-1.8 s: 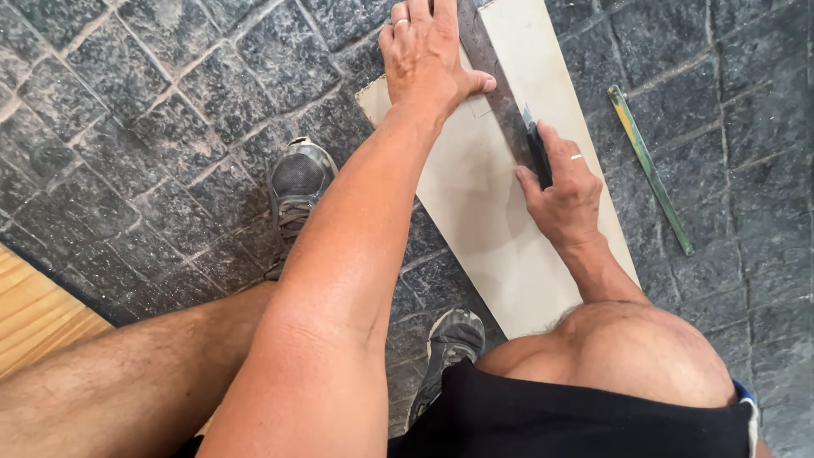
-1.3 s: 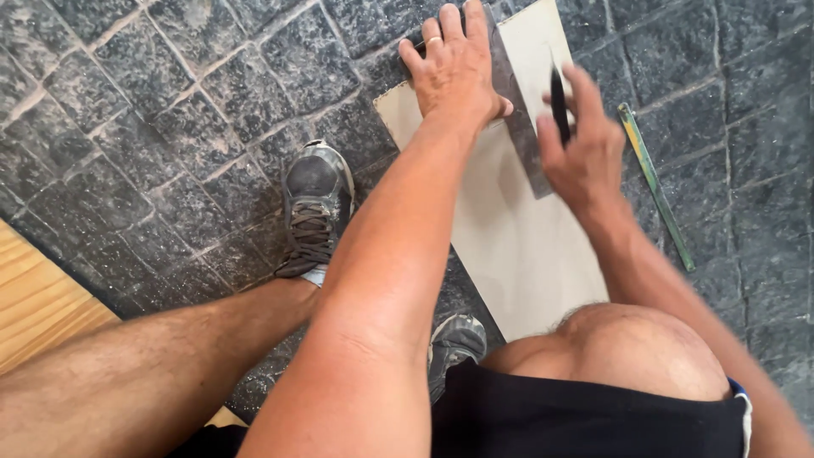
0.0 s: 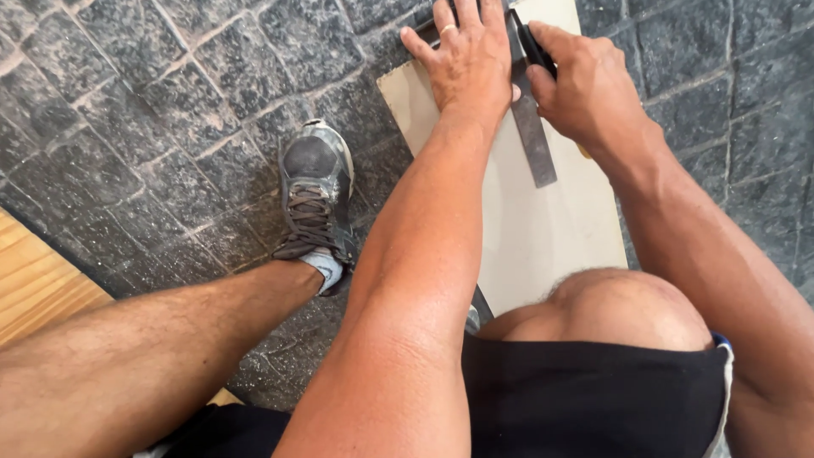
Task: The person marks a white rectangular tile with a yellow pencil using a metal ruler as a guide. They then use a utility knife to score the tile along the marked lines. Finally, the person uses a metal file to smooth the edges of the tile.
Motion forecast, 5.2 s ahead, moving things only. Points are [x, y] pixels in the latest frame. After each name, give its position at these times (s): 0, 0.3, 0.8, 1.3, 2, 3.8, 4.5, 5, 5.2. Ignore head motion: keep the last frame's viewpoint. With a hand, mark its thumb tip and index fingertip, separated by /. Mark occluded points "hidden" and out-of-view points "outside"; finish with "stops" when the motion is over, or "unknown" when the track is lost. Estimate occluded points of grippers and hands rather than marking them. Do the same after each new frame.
metal try square ruler: [524, 102] [526, 106] [525, 106] [526, 107] [524, 106] [511, 69] [474, 142] [468, 140] [465, 138]
black and yellow utility knife: [542, 64] [547, 72] [549, 93] [560, 124] [563, 140] [573, 156] [589, 79] [577, 91] [576, 94]
left hand: [512, 95]/outside [512, 95]/[492, 10] [508, 94]/[500, 23] [500, 92]/[501, 29] [505, 93]/[497, 20] [471, 33]/outside [426, 176]/[403, 168] [429, 171]/[403, 164] [429, 168]/[400, 160]
right hand: [539, 73]/[539, 56] [546, 80]/[549, 84] [548, 103]/[546, 102] [557, 132]/[537, 109] [558, 148]/[552, 105] [540, 161]/[563, 144] [554, 99]/[596, 72] [544, 106]/[576, 81] [542, 111]/[573, 87]

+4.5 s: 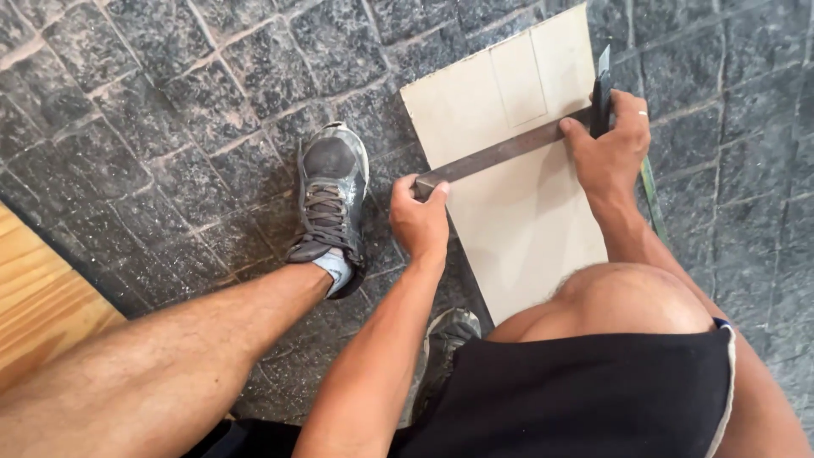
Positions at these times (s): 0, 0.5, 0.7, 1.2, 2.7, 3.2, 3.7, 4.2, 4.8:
black and yellow utility knife: [600, 104] [589, 115] [588, 117] [587, 114] [587, 113] [587, 116] [591, 112] [611, 119] [610, 115]
left hand: [442, 187]/[420, 179] [445, 183]/[419, 175] [444, 180]/[416, 171] [444, 176]/[415, 171] [457, 167]/[461, 165] [455, 168]/[459, 170] [513, 189]/[524, 144] [482, 178]/[526, 150] [487, 183]/[529, 151]
right hand: [567, 121]/[608, 98] [557, 127]/[588, 105] [556, 131]/[586, 110] [555, 128]/[584, 109] [555, 125]/[584, 109] [558, 128]/[584, 115] [567, 126]/[593, 110] [555, 124]/[539, 120] [566, 124]/[537, 124]

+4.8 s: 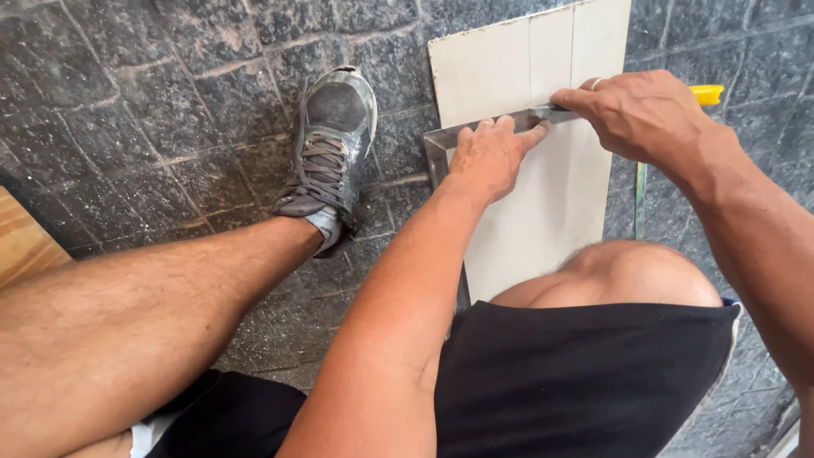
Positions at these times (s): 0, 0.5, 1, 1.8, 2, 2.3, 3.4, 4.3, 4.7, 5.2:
metal try square ruler: [493, 120] [494, 119] [492, 122] [514, 125] [513, 125] [515, 125] [518, 125] [517, 117] [516, 115] [504, 175]
black and yellow utility knife: [642, 102] [638, 95] [642, 95] [668, 89] [677, 88] [677, 88] [705, 83] [611, 107] [596, 139] [687, 176]
left hand: [501, 153]/[548, 127] [503, 157]/[548, 129] [504, 151]/[546, 128] [502, 155]/[546, 130] [502, 153]/[546, 130] [502, 153]/[545, 130] [500, 155]/[547, 130] [505, 158]/[547, 120] [457, 166]/[437, 111] [460, 187]/[467, 154]
right hand: [597, 104]/[565, 100] [604, 104]/[555, 96] [608, 102]/[557, 99] [627, 98]/[581, 96] [626, 96]/[586, 93] [621, 99]/[588, 97] [654, 90]/[604, 87] [598, 113]/[610, 72] [585, 145]/[597, 105] [664, 175]/[709, 157]

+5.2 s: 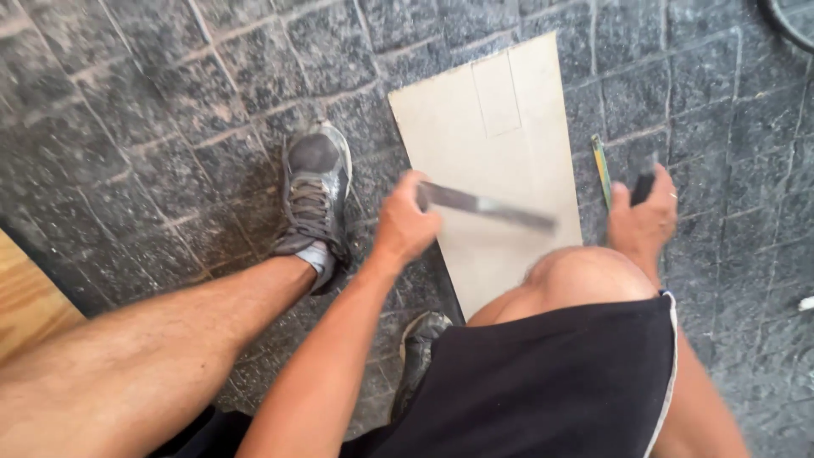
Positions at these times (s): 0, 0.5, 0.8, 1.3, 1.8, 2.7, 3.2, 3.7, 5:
metal try square ruler: [473, 204] [546, 205] [686, 193] [700, 186] [535, 106] [149, 82] [198, 126] stops
black and yellow utility knife: [644, 186] [685, 205] [685, 205] [681, 195] [535, 162] [203, 89] [206, 133] stops
green and yellow hacksaw blade: [604, 178] [604, 178] [604, 178] [604, 178] [604, 178] [603, 171] [602, 167] [581, 185] [553, 198]
white rectangular tile panel: [502, 191] [502, 191] [502, 191] [502, 191] [502, 191] [502, 191] [502, 191] [486, 192] [462, 222]
left hand: [430, 218]/[433, 188] [537, 210]/[540, 194] [443, 124]/[441, 76] [433, 128]/[421, 64] [538, 144]/[507, 116] [230, 88]/[174, 65] [420, 121]/[388, 76] [425, 137]/[386, 123] [468, 94]/[451, 78]
right hand: [621, 188]/[657, 166] [548, 240]/[551, 206] [681, 221]/[704, 214] [659, 205]/[712, 197] [535, 141]/[559, 135] [619, 196]/[625, 194] [592, 165]/[593, 165] [569, 204]/[582, 189] [531, 209]/[544, 212]

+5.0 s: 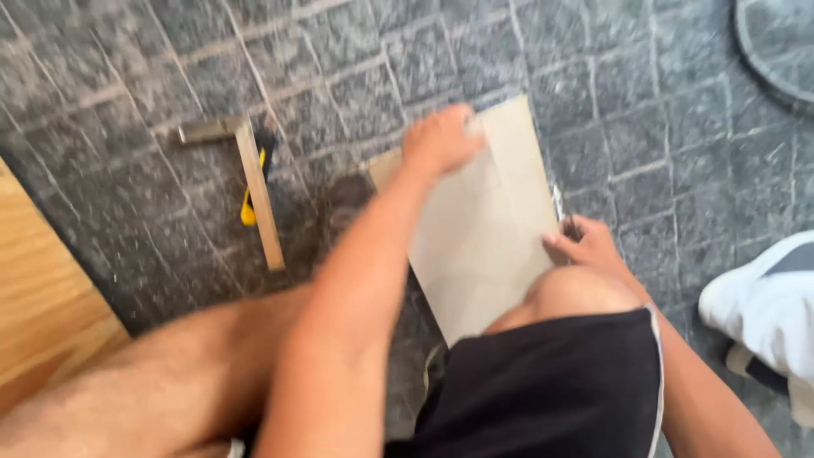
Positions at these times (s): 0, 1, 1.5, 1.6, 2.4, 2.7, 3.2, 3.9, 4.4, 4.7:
green and yellow hacksaw blade: [567, 226] [598, 138] [504, 155] [503, 149] [498, 140] [497, 139] [497, 138] [495, 131] [497, 132] [501, 146]
white rectangular tile panel: [483, 248] [475, 237] [467, 239] [469, 233] [470, 233] [471, 233] [469, 235] [475, 233] stops
left hand: [487, 137]/[472, 124] [472, 125]/[464, 129] [470, 124]/[467, 131] [472, 124]/[469, 129] [479, 117]/[471, 133] stops
right hand: [547, 237]/[559, 240] [582, 195]/[580, 156] [523, 214]/[522, 189] [521, 211]/[520, 188] [517, 200]/[516, 177] [516, 203]/[513, 180] [515, 202]/[513, 176] [521, 200]/[516, 170] [523, 203]/[517, 170] [532, 234]/[526, 199]

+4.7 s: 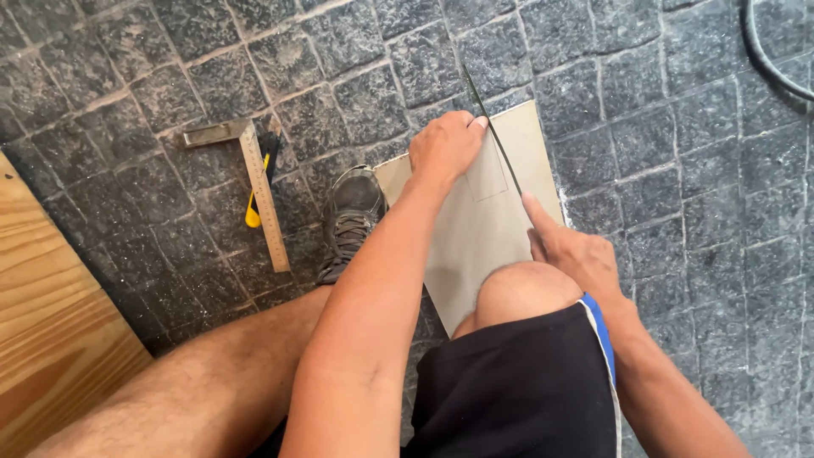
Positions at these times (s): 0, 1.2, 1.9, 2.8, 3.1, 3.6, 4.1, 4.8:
green and yellow hacksaw blade: [502, 150] [494, 137] [481, 142] [496, 118] [496, 123] [509, 133] [505, 134] [499, 121]
white rectangular tile panel: [478, 235] [478, 241] [487, 175] [486, 220] stops
left hand: [481, 123]/[477, 134] [482, 121]/[476, 134] [476, 115]/[466, 133] [488, 109]/[482, 123] stops
right hand: [534, 239]/[528, 204] [524, 225]/[515, 186] [486, 209]/[491, 171] [528, 213]/[518, 174] [517, 211]/[510, 172] [526, 223]/[524, 183] [537, 218]/[526, 176] [533, 205]/[515, 161]

